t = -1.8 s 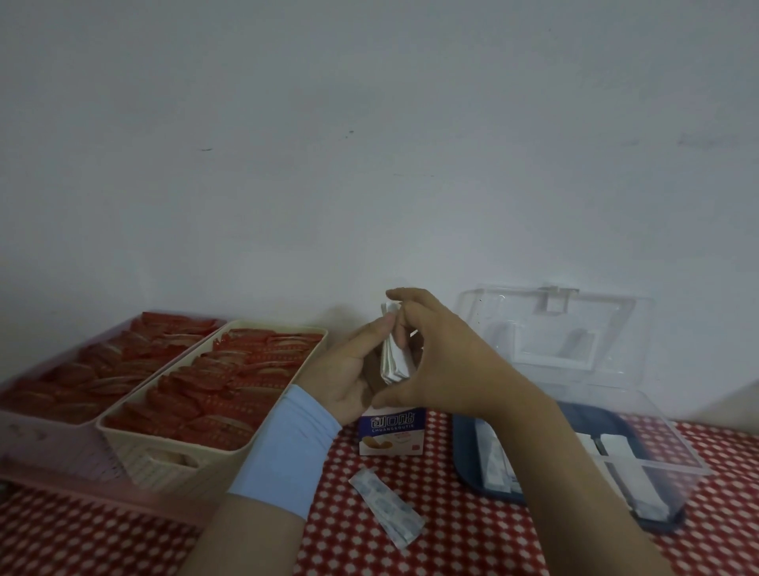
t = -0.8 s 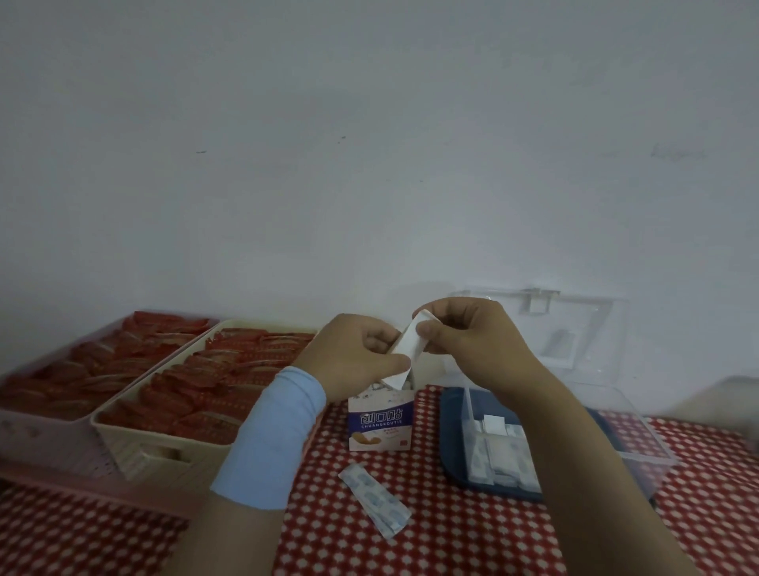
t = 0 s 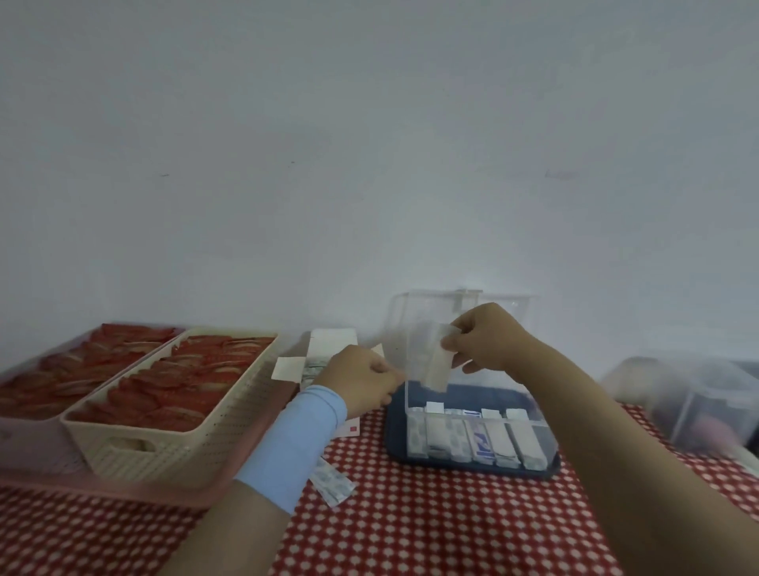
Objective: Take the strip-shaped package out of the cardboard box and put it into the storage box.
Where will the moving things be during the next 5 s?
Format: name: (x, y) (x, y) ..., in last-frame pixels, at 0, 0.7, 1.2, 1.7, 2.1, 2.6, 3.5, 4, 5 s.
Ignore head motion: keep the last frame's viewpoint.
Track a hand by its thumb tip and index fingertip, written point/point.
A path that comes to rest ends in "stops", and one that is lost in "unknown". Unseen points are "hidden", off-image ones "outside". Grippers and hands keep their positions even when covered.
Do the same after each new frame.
bunch of white bandage strips: (440, 359) (418, 417) (418, 426) stops
bunch of pale patterned and blue bandage strips: (328, 480) (328, 480) (328, 480) (328, 480) (330, 480) (310, 383) (279, 332) (290, 338) (331, 348)
left hand: (399, 374)/(396, 390) (410, 383)/(408, 394) (407, 385)/(405, 401) (335, 426)/(352, 433) (305, 474)/(313, 457) (297, 377)/(304, 372) (277, 323)/(277, 331) (290, 327)/(284, 334) (316, 328)/(337, 336)
right hand: (449, 341)/(447, 347) (413, 402)/(428, 399) (419, 402)/(432, 398) (354, 400)/(356, 410) (327, 492)/(336, 460) (300, 399)/(305, 408) (324, 353)/(316, 359) (329, 335)/(325, 336) (321, 317)/(313, 308)

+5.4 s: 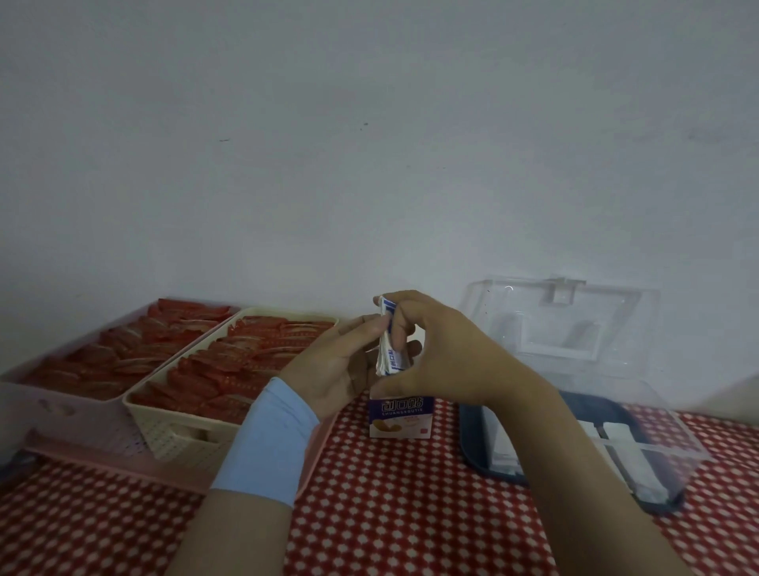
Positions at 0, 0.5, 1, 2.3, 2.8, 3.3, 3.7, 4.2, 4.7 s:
bunch of pale patterned and blue bandage strips: (389, 337) (393, 340) (413, 340) (569, 378) (541, 434) (539, 437) (536, 439) (534, 442) hidden
left hand: (388, 318)/(410, 321) (397, 323)/(409, 328) (419, 321)/(432, 329) (543, 381)/(533, 385) (525, 431)/(519, 411) (539, 437)/(500, 447) (539, 446)/(509, 443) (445, 328)/(460, 327) (378, 352)/(395, 335)
right hand: (372, 394)/(399, 350) (372, 398)/(403, 348) (394, 382)/(419, 353) (560, 362)/(562, 364) (527, 414)/(537, 412) (518, 395)/(544, 409) (528, 418)/(539, 429) (497, 325)/(493, 339) (407, 340)/(402, 342)

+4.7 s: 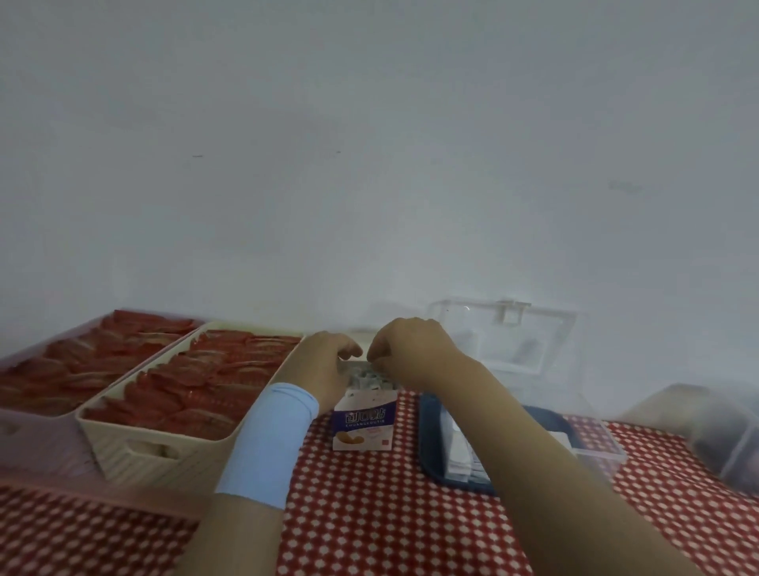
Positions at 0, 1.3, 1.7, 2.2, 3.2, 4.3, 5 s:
bunch of blue-and-white bandage strips: hidden (370, 343) (400, 318) (371, 329) (359, 324) (364, 330) (450, 367)
left hand: (344, 368)/(361, 351) (359, 336)/(356, 334) (337, 331)/(336, 326) (368, 319)/(381, 315) (359, 318)/(373, 323) (370, 328)/(375, 340) (438, 363)/(441, 366)
right hand: (372, 356)/(367, 358) (376, 331)/(371, 320) (402, 311)/(399, 307) (377, 312)/(361, 302) (334, 379)/(359, 348) (352, 372)/(370, 355) (449, 343)/(439, 347)

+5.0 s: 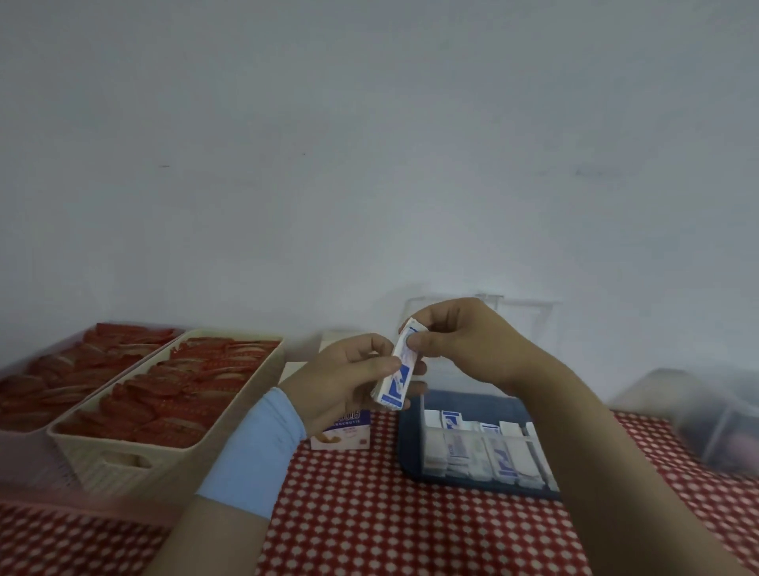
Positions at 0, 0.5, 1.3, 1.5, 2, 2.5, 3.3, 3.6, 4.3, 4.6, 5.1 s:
bunch of blue-and-white bandage strips: (400, 363) (473, 358) (487, 447) (486, 452) (486, 454) hidden hidden (491, 451) hidden hidden hidden
bunch of blue-and-white bandage strips: hidden hidden hidden hidden hidden hidden hidden hidden hidden (341, 373) (347, 353)
left hand: (401, 360)/(407, 362) (451, 363)/(450, 359) (465, 459)/(433, 460) (465, 455)/(431, 456) (465, 449)/(437, 455) (517, 463)/(490, 440) (522, 472)/(501, 435) (467, 363)/(473, 361) (318, 371)/(327, 360) (325, 366)/(334, 360) (328, 353)/(331, 346)
right hand: (413, 339)/(404, 343) (465, 352)/(459, 351) (481, 433)/(487, 437) (485, 432)/(493, 426) (494, 426)/(495, 421) (531, 406)/(527, 406) (532, 411)/(521, 413) (488, 350)/(476, 348) (347, 373)/(344, 373) (348, 359)/(345, 363) (351, 326)/(351, 332)

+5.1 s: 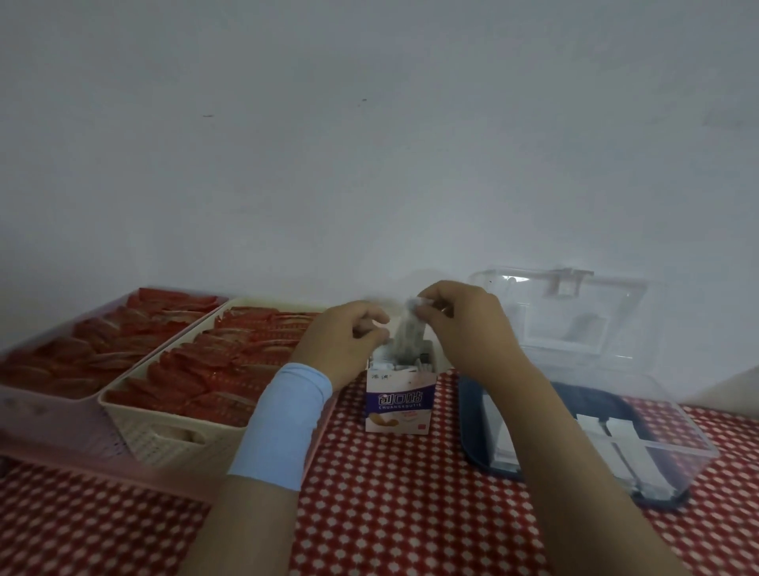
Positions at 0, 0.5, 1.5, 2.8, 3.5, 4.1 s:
bunch of blue-and-white bandage strips: (409, 330) (387, 319) (351, 300) (368, 309) (375, 304) (362, 305)
left hand: (387, 329)/(389, 322) (388, 302)/(407, 312) (366, 296)/(352, 306) (379, 306)/(369, 316) (380, 295)/(385, 306) (373, 301)/(362, 308)
right hand: (415, 300)/(415, 307) (399, 293)/(389, 292) (393, 322)/(383, 315) (418, 287)/(413, 289) (410, 303)/(402, 294) (414, 325)/(412, 331)

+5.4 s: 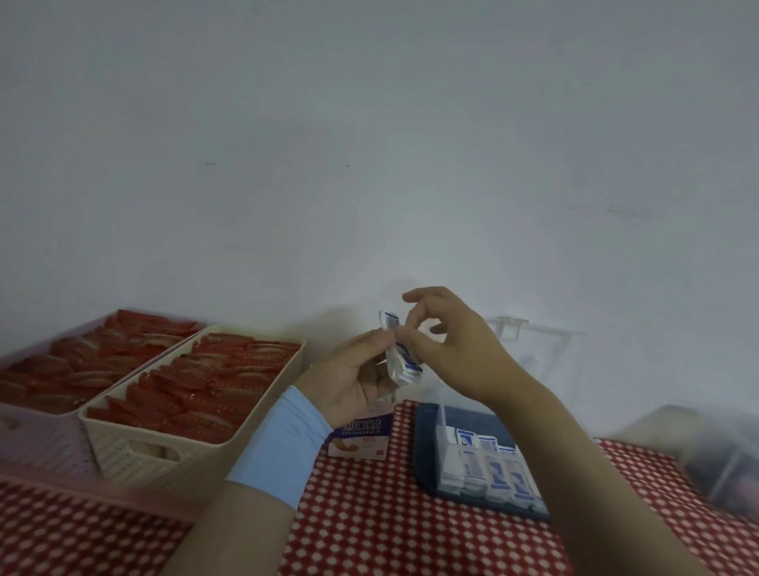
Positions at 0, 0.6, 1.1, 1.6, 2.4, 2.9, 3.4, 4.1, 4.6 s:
bunch of blue-and-white bandage strips: (400, 349) (463, 371) (540, 412) (572, 383) (546, 455) (524, 466) (524, 475) (527, 474) hidden
left hand: (396, 331)/(416, 335) (444, 346)/(463, 359) (515, 380)/(545, 391) (530, 381)/(530, 368) (518, 453)/(485, 466) (519, 473)/(491, 473) (511, 487)/(499, 483) (354, 356)/(372, 360) (338, 368)/(351, 360)
right hand: (390, 336)/(405, 331) (424, 435)/(465, 378) (515, 364)/(498, 359) (552, 348)/(547, 355) (534, 428)/(534, 435) (511, 443)/(513, 442) (515, 443)/(523, 438) (428, 357)/(417, 356) (349, 375)/(348, 378)

